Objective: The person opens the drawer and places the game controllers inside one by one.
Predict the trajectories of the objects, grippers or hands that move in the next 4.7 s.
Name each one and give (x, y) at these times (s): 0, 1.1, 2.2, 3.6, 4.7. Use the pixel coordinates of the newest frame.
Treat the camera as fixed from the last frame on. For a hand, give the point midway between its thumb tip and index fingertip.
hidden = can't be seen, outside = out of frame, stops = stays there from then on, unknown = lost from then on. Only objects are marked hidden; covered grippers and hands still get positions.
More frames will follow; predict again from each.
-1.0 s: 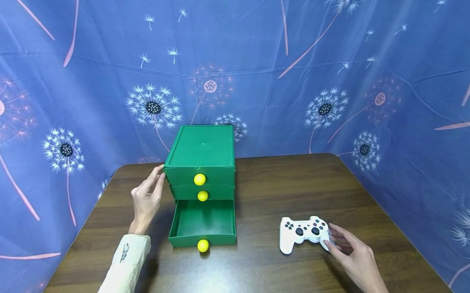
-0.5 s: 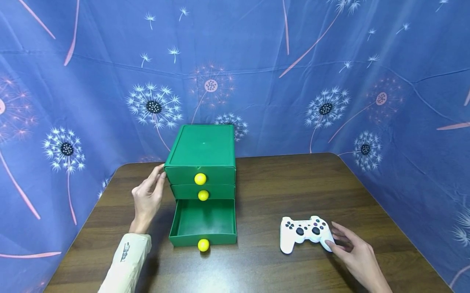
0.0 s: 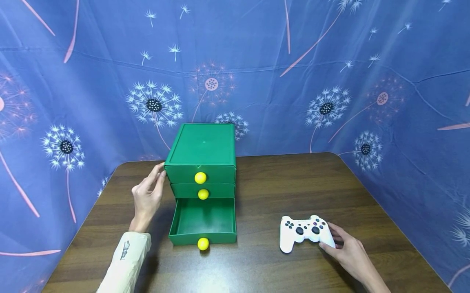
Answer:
white game controller: (305, 230) (304, 231) (287, 225) (256, 215) (239, 212)
right hand: (330, 236) (328, 236) (310, 232) (281, 222) (263, 217)

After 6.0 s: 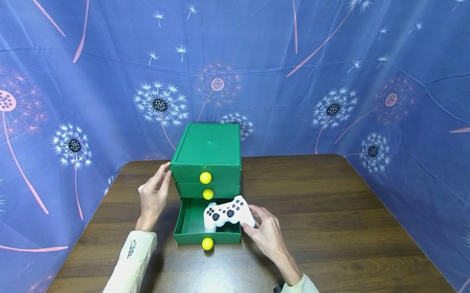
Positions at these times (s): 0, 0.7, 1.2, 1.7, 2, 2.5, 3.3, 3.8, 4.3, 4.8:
white game controller: (228, 213) (226, 215) (222, 216) (217, 215) (215, 216) (210, 219) stops
right hand: (250, 218) (247, 221) (242, 221) (237, 219) (236, 219) (236, 219) (234, 222) (215, 248) (207, 253) (206, 252)

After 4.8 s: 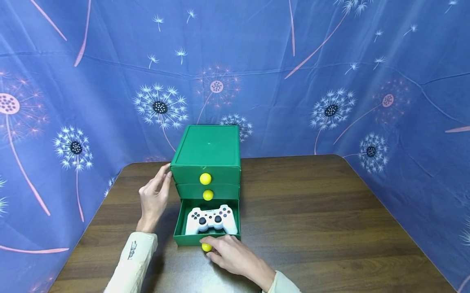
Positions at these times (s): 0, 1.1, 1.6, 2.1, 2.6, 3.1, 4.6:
white game controller: (211, 220) (211, 220) (211, 211) (211, 208) (212, 206) (212, 205) (212, 202)
green drawer with yellow knob: (208, 225) (208, 224) (209, 220) (209, 218) (209, 216) (209, 214) (209, 209)
right hand: (206, 252) (206, 249) (207, 240) (208, 236) (208, 231) (209, 229) (209, 218)

